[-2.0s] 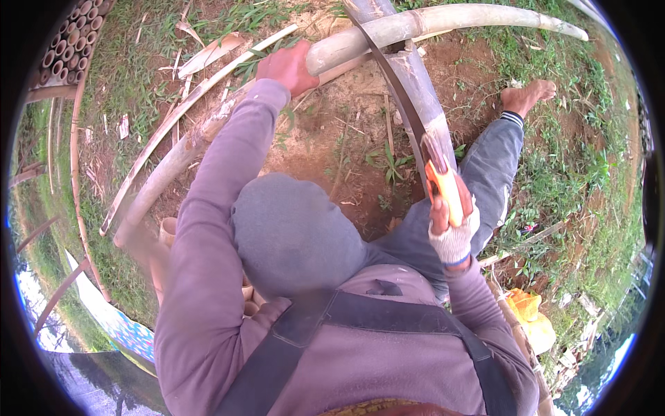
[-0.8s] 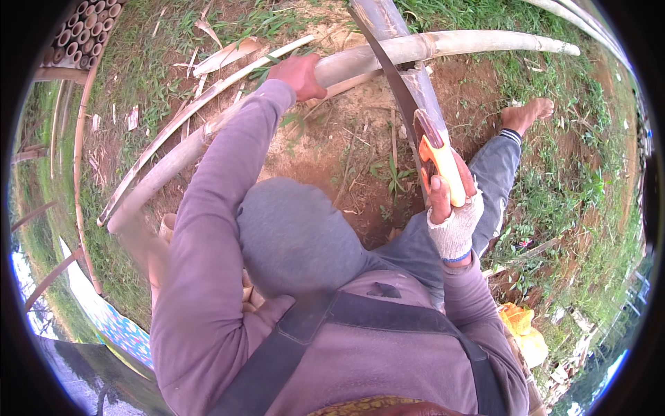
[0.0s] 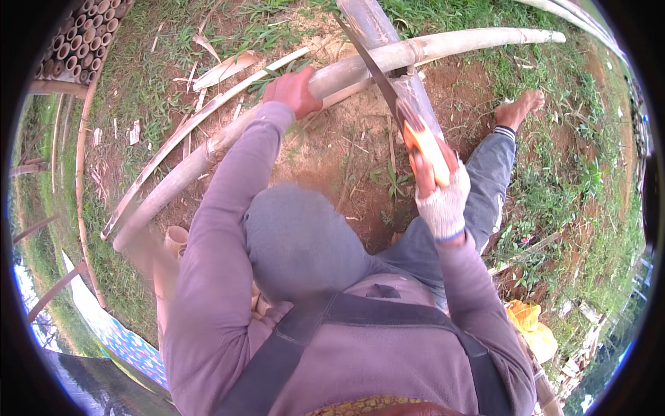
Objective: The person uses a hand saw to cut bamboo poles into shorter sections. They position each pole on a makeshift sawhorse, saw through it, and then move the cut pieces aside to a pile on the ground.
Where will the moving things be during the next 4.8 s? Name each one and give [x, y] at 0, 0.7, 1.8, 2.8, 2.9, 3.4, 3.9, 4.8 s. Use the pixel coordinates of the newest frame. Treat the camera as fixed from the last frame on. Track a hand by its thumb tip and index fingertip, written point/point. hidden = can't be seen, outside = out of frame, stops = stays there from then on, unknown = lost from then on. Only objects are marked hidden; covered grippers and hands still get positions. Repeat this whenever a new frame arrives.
hand saw with orange handle: [397, 104] [408, 127] [408, 123] [375, 76] [382, 103] [352, 159] stops
thick bamboo section: [216, 146] [213, 153] [220, 152] [220, 157] [216, 158] [207, 203] [176, 230] [229, 345]
pale bamboo pole: [473, 40] [480, 43] [473, 41] [472, 56] stops
left hand: [317, 103]/[311, 72] [322, 105]/[313, 77] [320, 107]/[314, 79] [316, 116]/[306, 92] [303, 117]/[295, 87] [293, 175]/[275, 126] [148, 225]/[159, 205] [220, 356]/[237, 375]
right hand: [419, 157]/[428, 134] [434, 195]/[441, 171] [433, 181]/[442, 159] [394, 103]/[401, 88] [408, 147]/[415, 127] [355, 116]/[359, 92] [424, 162]/[376, 84] [329, 94]/[335, 84]

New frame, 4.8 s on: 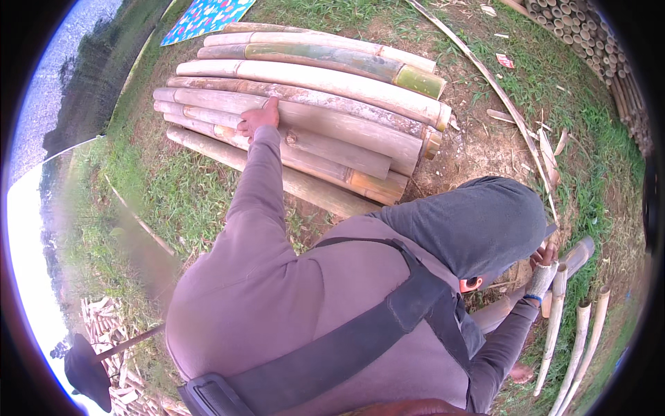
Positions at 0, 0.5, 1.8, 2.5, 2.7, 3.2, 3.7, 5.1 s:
hand saw with orange handle: [499, 256] [499, 256] [454, 399] [461, 392] [466, 393] [461, 387] stops
thick bamboo section: [291, 116] [318, 120] hidden hidden hidden hidden hidden hidden
pale bamboo pole: [553, 328] [553, 328] [547, 312] [518, 193] [496, 200] stops
long pale split bamboo strip: [501, 94] [501, 94] [501, 94] [501, 94] [501, 94] [494, 109] [523, 140] [528, 212]
left hand: [276, 103]/[241, 120] [302, 62]/[271, 51] [546, 265]/[558, 254] [453, 23]/[475, 20] [501, 92]/[510, 85] [518, 137]/[526, 136] [559, 231]/[562, 233] [538, 265]/[546, 256]
right hand: [552, 244]/[547, 243] [490, 273]/[491, 278] [437, 382]/[437, 389] [458, 375]/[464, 376] [466, 374]/[471, 376] [482, 332]/[489, 332] [562, 272]/[580, 262] [548, 308]/[558, 305]

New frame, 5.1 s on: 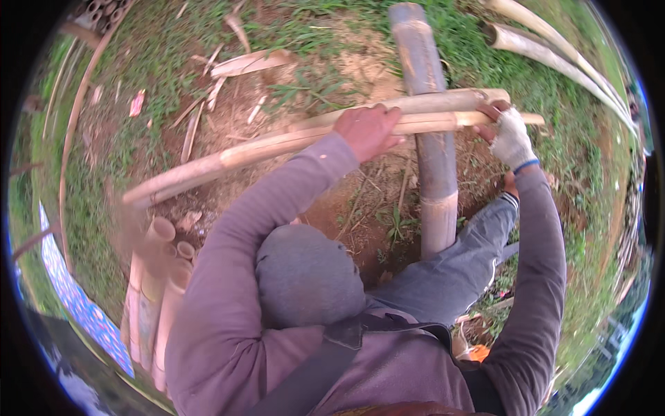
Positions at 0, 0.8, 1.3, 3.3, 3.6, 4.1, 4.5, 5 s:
long pale split bamboo strip: [317, 136] [367, 75] [340, 55] [283, 77] stops
yellowish bamboo measuring slat: hidden hidden hidden [241, 176] [241, 170] [248, 156] [267, 147] [297, 123]
left hand: [400, 142]/[393, 118] [371, 91]/[374, 65] [325, 125]/[332, 94] [174, 189]/[177, 183] [166, 189]/[171, 181] [177, 179]/[169, 185] [315, 152]/[316, 112] [308, 146]/[304, 109]
right hand: [476, 129]/[480, 107] [473, 251]/[487, 243] [474, 252]/[484, 249] [372, 176]/[359, 151] [348, 166]/[336, 141] [339, 148]/[333, 124] [332, 144]/[331, 124] [494, 254]/[492, 254]

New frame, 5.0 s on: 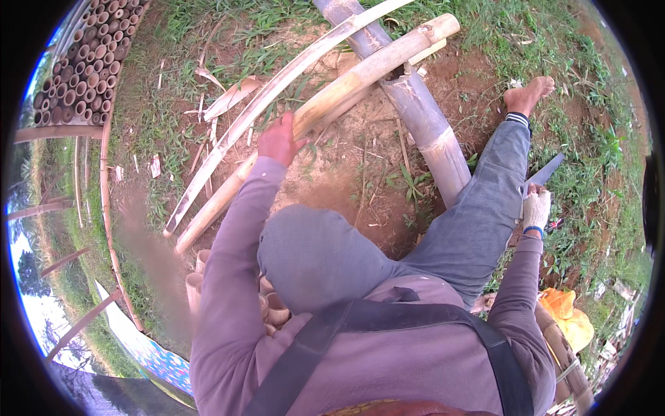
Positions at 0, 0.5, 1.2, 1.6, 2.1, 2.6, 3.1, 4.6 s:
hand saw with orange handle: [540, 179] [530, 192] [563, 161] [429, 157] [427, 151] [432, 158] [416, 135] [418, 140]
pale bamboo pole: [317, 118] [322, 99] [316, 107] [313, 112] [310, 115] [311, 118] [313, 112] [305, 122]
yellowish bamboo measuring slat: [289, 127] [296, 118] [289, 122] [284, 128] [281, 132] [281, 135] [283, 130] [229, 137]
left hand: [307, 142]/[290, 113] [302, 139]/[287, 109] [307, 136]/[292, 108] [305, 138]/[292, 112] [305, 137]/[291, 113] [307, 138]/[291, 114] [312, 133]/[293, 112] [341, 114]/[327, 95]
right hand: [532, 183]/[530, 184] [509, 218]/[507, 215] [550, 209]/[553, 206] [450, 214]/[455, 206] [453, 211]/[458, 204] [456, 215]/[460, 215] [445, 195]/[448, 193] [448, 199]/[461, 175]

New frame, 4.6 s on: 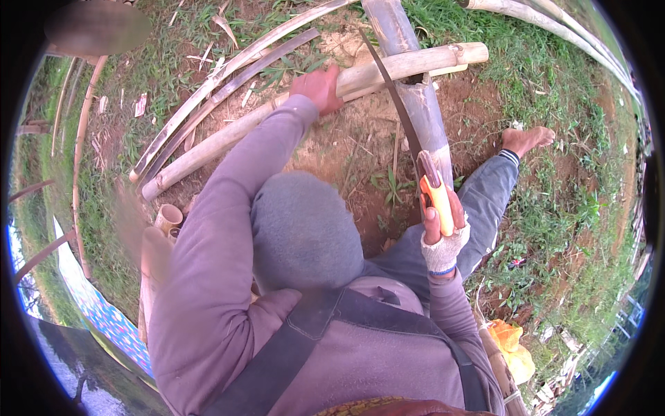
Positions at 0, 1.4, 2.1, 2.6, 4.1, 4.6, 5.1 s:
hand saw with orange handle: [416, 146] [395, 91] [407, 123] [399, 106] [420, 163] [414, 151] [409, 134]
right hand: [430, 208]/[447, 189] [411, 143]/[424, 124] [424, 183]/[439, 163] [417, 159]/[432, 140] [436, 229]/[453, 200] [431, 213]/[446, 188] [425, 195]/[443, 170]

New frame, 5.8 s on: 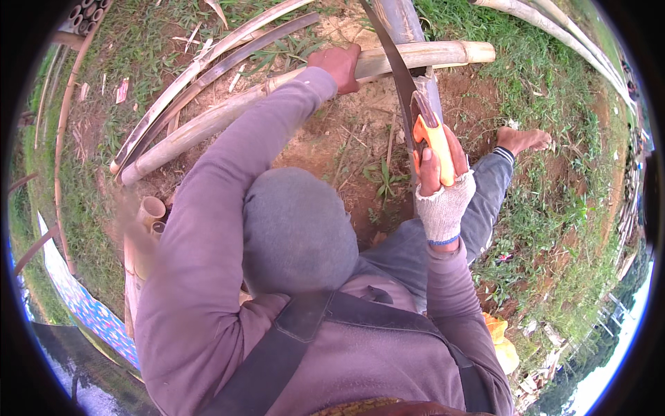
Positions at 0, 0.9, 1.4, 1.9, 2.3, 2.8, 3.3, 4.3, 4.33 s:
hand saw with orange handle: [407, 88] [428, 171] [425, 173] [420, 165] [404, 89] [430, 162] [429, 169] [402, 73] [402, 70]
left hand: [353, 85]/[349, 57] [343, 75]/[344, 59] [342, 75]/[343, 59] [343, 76]/[343, 58] [348, 75]/[352, 46] stops
right hand: [428, 150]/[445, 126] [438, 240]/[451, 208] [433, 237]/[448, 210] [424, 223]/[441, 199] [423, 149]/[439, 125] [445, 222]/[455, 198] [438, 232]/[454, 204] [418, 122]/[433, 101] [419, 120]/[433, 99]

